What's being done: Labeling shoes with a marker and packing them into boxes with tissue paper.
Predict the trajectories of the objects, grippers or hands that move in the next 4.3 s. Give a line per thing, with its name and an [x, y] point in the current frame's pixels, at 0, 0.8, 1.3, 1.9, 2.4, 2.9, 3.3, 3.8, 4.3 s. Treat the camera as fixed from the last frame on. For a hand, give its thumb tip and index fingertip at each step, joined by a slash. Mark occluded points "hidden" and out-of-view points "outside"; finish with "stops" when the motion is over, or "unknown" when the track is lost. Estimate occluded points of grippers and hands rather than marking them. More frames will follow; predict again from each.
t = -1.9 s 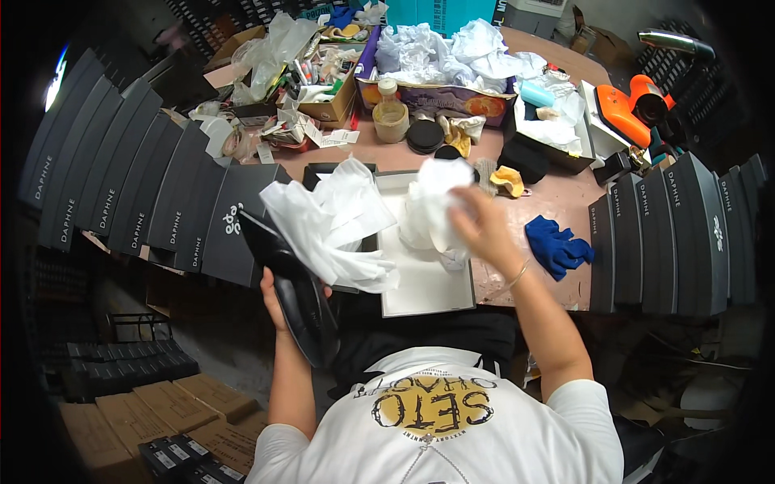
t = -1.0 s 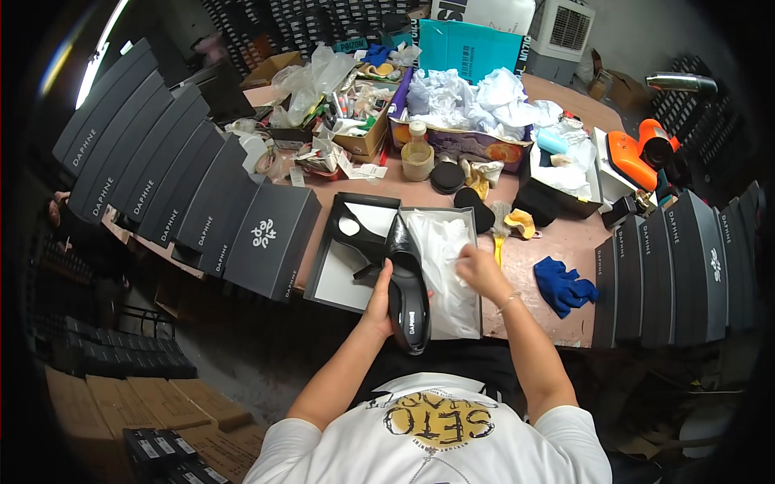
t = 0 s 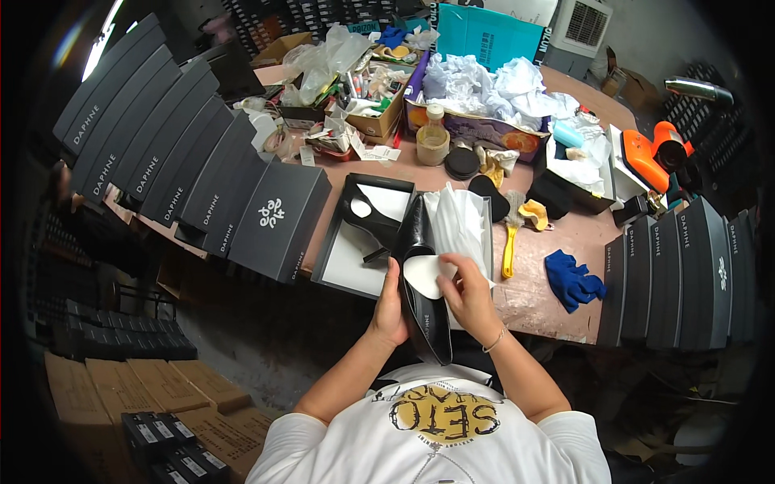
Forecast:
black high-heeled shoe: [421, 281] [418, 291] [416, 291] [420, 289] [383, 280] [373, 279] [453, 246] [466, 245] [466, 245]
white tissue paper sheet: [460, 230] [460, 230] [460, 230] [460, 230] [460, 230] [435, 255] [440, 265] stops
white toe insert: [424, 275] [416, 290] [421, 263] [398, 259] [379, 257] [426, 242] [450, 234] [454, 171] hidden
bunch of white plastic and paper wrapping: [515, 91] [515, 91] [515, 91] [515, 91] [515, 91] [515, 91] [515, 91] [482, 101] [494, 125]
left hand: [389, 257]/[432, 259] [391, 270]/[421, 274] [381, 268]/[417, 270] [391, 268]/[420, 268] [354, 258]/[406, 264] [364, 255]/[392, 259] [449, 245]/[448, 243] [421, 154]/[421, 141] [437, 113]/[432, 113]
right hand: [441, 284]/[443, 253] [426, 312]/[421, 301] [434, 293]/[430, 279] [415, 292]/[413, 279] [464, 261]/[478, 230] [437, 287]/[441, 278] [497, 135]/[498, 124] [454, 109]/[450, 90] [500, 105]/[498, 104]

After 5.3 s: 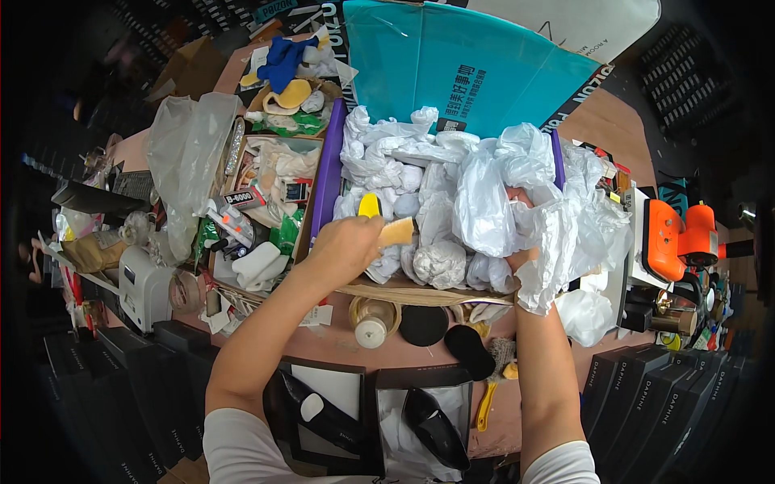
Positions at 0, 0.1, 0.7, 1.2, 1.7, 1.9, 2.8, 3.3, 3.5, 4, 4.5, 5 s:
white foam shoe insert: hidden hidden hidden [379, 194] [384, 284] [400, 212] [387, 184] hidden hidden hidden hidden hidden
white foam shoe insert: hidden hidden hidden hidden hidden hidden hidden [542, 194] [542, 194] [541, 196] [432, 225] [461, 234]
bunch of white plastic and paper wrapping: [515, 212] [513, 213] [509, 211] [505, 213] [469, 211] [418, 194] [426, 227] [420, 164] [416, 151] [399, 149] [386, 145] [375, 145]
tan cardboard insert: [395, 231] [389, 203] [395, 274] [395, 274] hidden hidden hidden hidden hidden hidden hidden hidden
left hand: [371, 244]/[374, 231] [369, 222]/[375, 204] [403, 241]/[409, 235] [366, 202]/[368, 185] [389, 340]/[381, 286] [412, 273]/[400, 230] [410, 231]/[394, 183] [385, 197]/[375, 174] [395, 205]/[376, 178] [395, 196]/[374, 180] [398, 209]/[370, 171] [379, 211]/[358, 177]
right hand: [504, 213]/[497, 212] [504, 214]/[497, 213] [503, 210]/[495, 210] [503, 204]/[494, 206] [451, 196]/[452, 186] [392, 212]/[389, 196] [424, 208]/[426, 190] [431, 245]/[458, 193] [385, 265]/[389, 235] [542, 209]/[556, 192] [405, 252]/[413, 241] [423, 198]/[427, 196]

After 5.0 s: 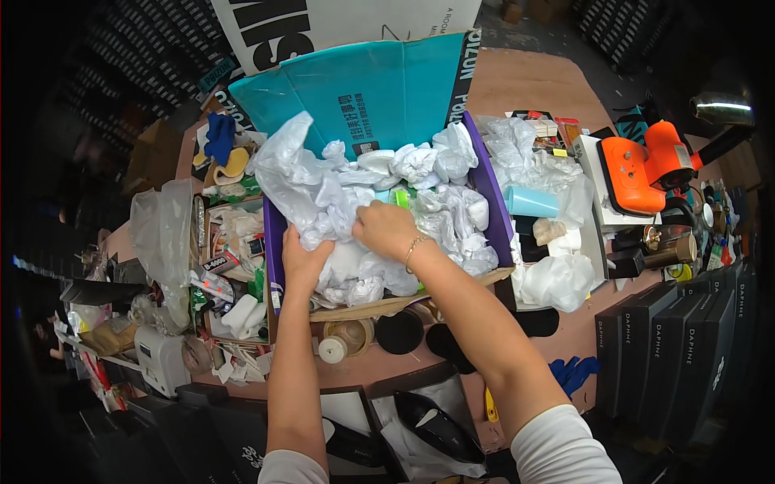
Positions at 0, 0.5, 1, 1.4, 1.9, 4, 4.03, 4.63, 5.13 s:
white foam shoe insert: [346, 258] [346, 258] [346, 258] [346, 258] [346, 258] [346, 258] [346, 258] [362, 208] [311, 221]
bunch of white plastic and paper wrapping: [309, 188] [313, 182] [304, 182] [305, 178] [308, 176] [309, 178] [311, 177] [358, 201] [351, 229]
left hand: [330, 243]/[306, 219] [331, 242]/[308, 217] [348, 240]/[313, 212] [361, 244]/[316, 213] [358, 242]/[315, 212] [348, 237]/[316, 213] [348, 238]/[316, 214] [405, 284]/[384, 229] [418, 305]/[406, 242]
right hand: [361, 221]/[368, 217] [380, 204]/[384, 197] [388, 260]/[385, 234] [412, 241]/[417, 225] [442, 213]/[434, 194] [427, 274]/[423, 261] [431, 274]/[429, 261] [409, 212]/[405, 189] [326, 214]/[334, 200]

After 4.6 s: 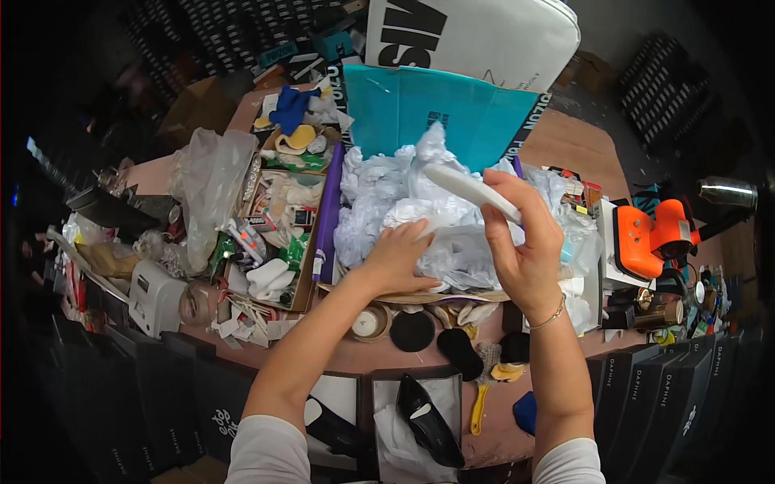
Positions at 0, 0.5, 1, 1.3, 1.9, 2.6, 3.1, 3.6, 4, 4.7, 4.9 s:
white foam shoe insert: hidden hidden hidden hidden [441, 252] [379, 234] [334, 221] [365, 208] [344, 205] [360, 205] [309, 192]
white foam shoe insert: [471, 191] [364, 209] [362, 204] [361, 199] [361, 199] [361, 199] [361, 199] [370, 207] [378, 212] [386, 217] [390, 221]
bunch of white plastic and paper wrapping: [406, 206] [392, 229] [472, 204] [472, 203] [477, 202] [471, 198] [468, 196] [427, 198] [447, 204] stops
left hand: [434, 286]/[427, 234] [441, 306]/[440, 252] [446, 299]/[445, 259] [447, 302]/[448, 269] [436, 283]/[443, 264] [387, 208]/[390, 207] [339, 252]/[344, 243] [380, 220]/[383, 210] [355, 210]/[364, 207] [385, 228]/[374, 208] [327, 218]/[334, 200]
right hand: [485, 210]/[491, 192] [375, 209]/[382, 199] [469, 219]/[467, 217] [469, 217]/[467, 215] [469, 219]/[467, 213] [464, 215]/[463, 210] [462, 215]/[461, 210] [391, 222]/[392, 217] [405, 214]/[406, 204] [401, 231]/[392, 199] [398, 241]/[393, 203]

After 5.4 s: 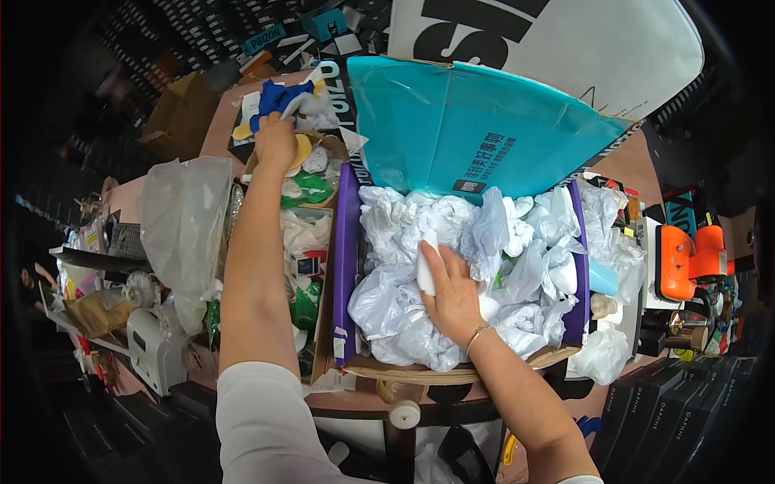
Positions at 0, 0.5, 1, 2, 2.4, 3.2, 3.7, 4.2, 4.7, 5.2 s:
black high-heeled shoe: [464, 456] [464, 456] [464, 456] [464, 456] [464, 456] outside outside outside outside outside
white foam shoe insert: [303, 148] [299, 94] [268, 230] outside outside hidden hidden hidden hidden hidden
white foam shoe insert: [426, 266] [428, 268] [425, 266] outside outside outside outside outside outside outside
left hand: [288, 128]/[292, 119] [293, 124]/[300, 119] [257, 237]/[261, 231] outside outside outside outside outside outside outside
right hand: [425, 292]/[425, 244] [428, 294]/[427, 245] [426, 274]/[427, 232] outside outside outside outside outside [467, 442]/[466, 433] outside

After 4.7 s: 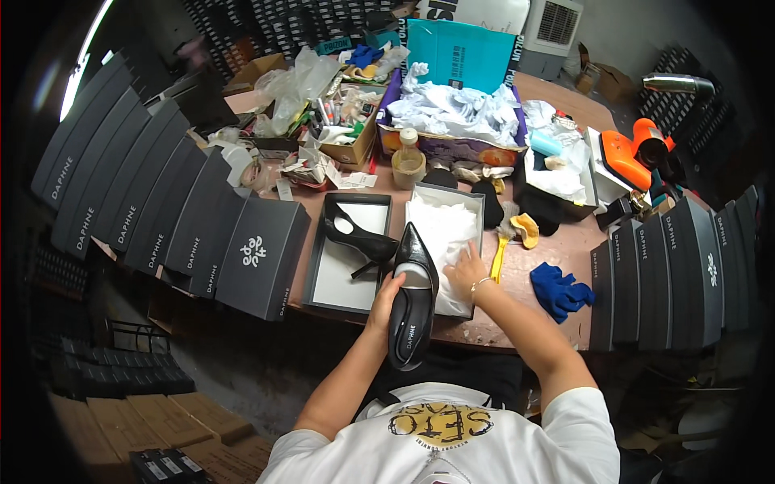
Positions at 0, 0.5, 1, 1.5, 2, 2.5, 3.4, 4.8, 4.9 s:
black high-heeled shoe: [412, 296] [422, 303] [419, 327] [536, 308] [524, 281] stops
black high-heeled shoe: [358, 237] [358, 237] [358, 237] [358, 237] [341, 239] [374, 297] [407, 349] [371, 236] [371, 236]
white tissue paper sheet: [444, 242] [444, 242] [444, 242] [444, 242] [444, 242] [444, 242] [444, 242] [430, 286] [431, 291]
white foam shoe insert: hidden hidden hidden [415, 301] [409, 298] [413, 308] [410, 332] [356, 240] [356, 240]
white foam shoe insert: [421, 286] [434, 289] [416, 310] [532, 289] hidden hidden [523, 270] stops
left hand: [400, 275]/[416, 274] [398, 278]/[417, 276] [411, 311]/[402, 288] [451, 304]/[424, 266] [333, 237]/[343, 236] [353, 293]/[382, 291] [386, 324]/[411, 323] [399, 310]/[416, 290] [401, 309]/[411, 295]
right hand: [456, 271]/[456, 268] [422, 309]/[435, 282] [425, 337]/[425, 329] [538, 287]/[543, 258] [408, 305]/[409, 292] [417, 320]/[416, 300] [431, 338]/[421, 324] [424, 307]/[421, 299] [441, 295]/[437, 281]

